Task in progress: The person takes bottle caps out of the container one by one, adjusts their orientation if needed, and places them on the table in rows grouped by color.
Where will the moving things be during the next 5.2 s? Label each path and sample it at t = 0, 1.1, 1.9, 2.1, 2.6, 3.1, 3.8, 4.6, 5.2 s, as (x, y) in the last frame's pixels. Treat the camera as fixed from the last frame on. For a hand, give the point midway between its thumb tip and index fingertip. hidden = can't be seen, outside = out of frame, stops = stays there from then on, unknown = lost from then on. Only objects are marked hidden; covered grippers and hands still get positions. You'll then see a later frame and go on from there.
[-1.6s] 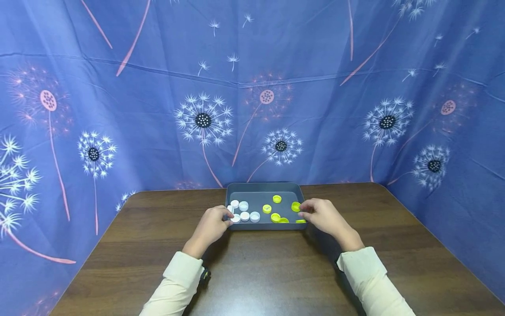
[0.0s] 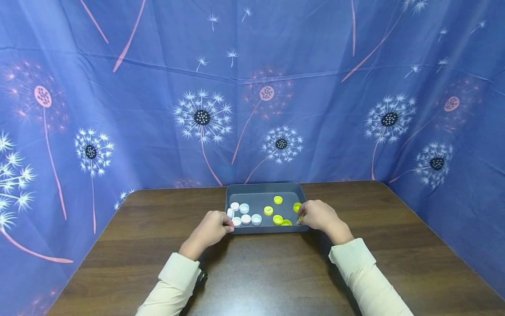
yellow bottle cap: hidden (300, 218) (305, 213) (308, 215) (308, 224) (306, 239) (308, 241) stops
right hand: (303, 222) (303, 221) (308, 216) (311, 218) (315, 230) (313, 243) (318, 246) (315, 226) (305, 205)

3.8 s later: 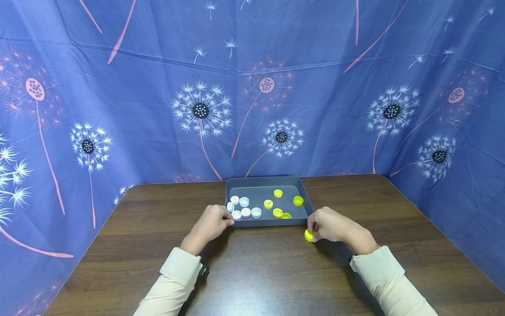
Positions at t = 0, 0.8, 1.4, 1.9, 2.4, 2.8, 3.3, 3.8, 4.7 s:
yellow bottle cap: (298, 201) (298, 201) (298, 201) (297, 200) (297, 201) (296, 201) (298, 201) (302, 211) (298, 230)
right hand: (318, 240) (315, 220) (306, 199) (302, 199) (301, 203) (300, 203) (303, 204) (305, 214) (305, 234)

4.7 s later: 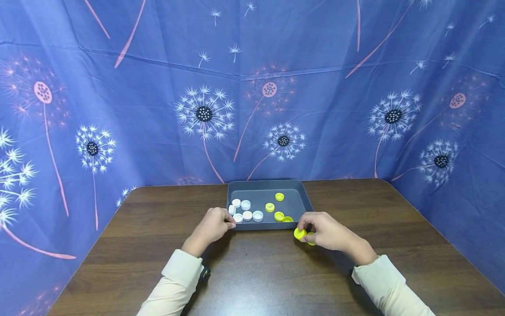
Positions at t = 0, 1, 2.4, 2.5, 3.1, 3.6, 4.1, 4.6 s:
right hand: (307, 238) (307, 243) (305, 214) (303, 214) (295, 219) (293, 219) (293, 217) (295, 221)

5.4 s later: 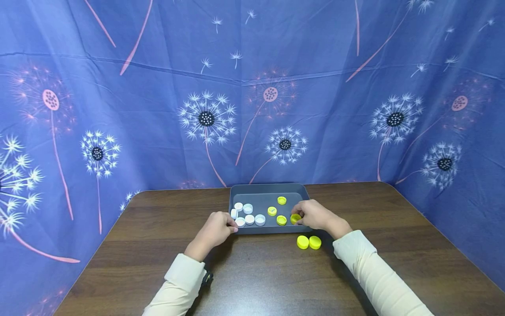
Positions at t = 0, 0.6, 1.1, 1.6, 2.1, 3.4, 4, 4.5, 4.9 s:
yellow bottle cap: (296, 219) (295, 214) (296, 212) (299, 217) (298, 219) (288, 240) stops
right hand: (299, 222) (298, 217) (299, 214) (302, 221) (300, 222) (293, 245) (295, 247) (295, 243) (296, 230)

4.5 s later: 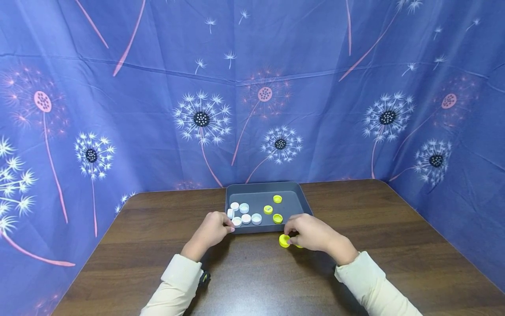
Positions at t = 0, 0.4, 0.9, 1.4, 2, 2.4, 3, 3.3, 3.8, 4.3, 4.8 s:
yellow bottle cap with printed top: (278, 219) (278, 219) (278, 219) (278, 219) (278, 219) (277, 219) (279, 218) (279, 217) (279, 217) (282, 216) (292, 213)
right hand: (292, 242) (293, 228) (289, 215) (286, 215) (284, 220) (284, 221) (285, 222) (285, 221) (286, 220) (287, 220) (297, 215)

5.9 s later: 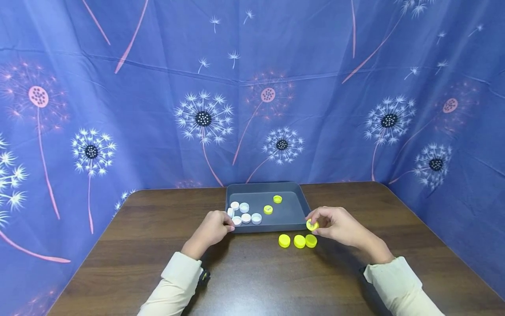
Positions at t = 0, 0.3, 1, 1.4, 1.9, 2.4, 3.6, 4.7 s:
yellow bottle cap with printed top: (312, 225) (313, 232) (317, 254) stops
right hand: (319, 233) (320, 239) (325, 259) (323, 261) (323, 257) (315, 240) (288, 196) (283, 203)

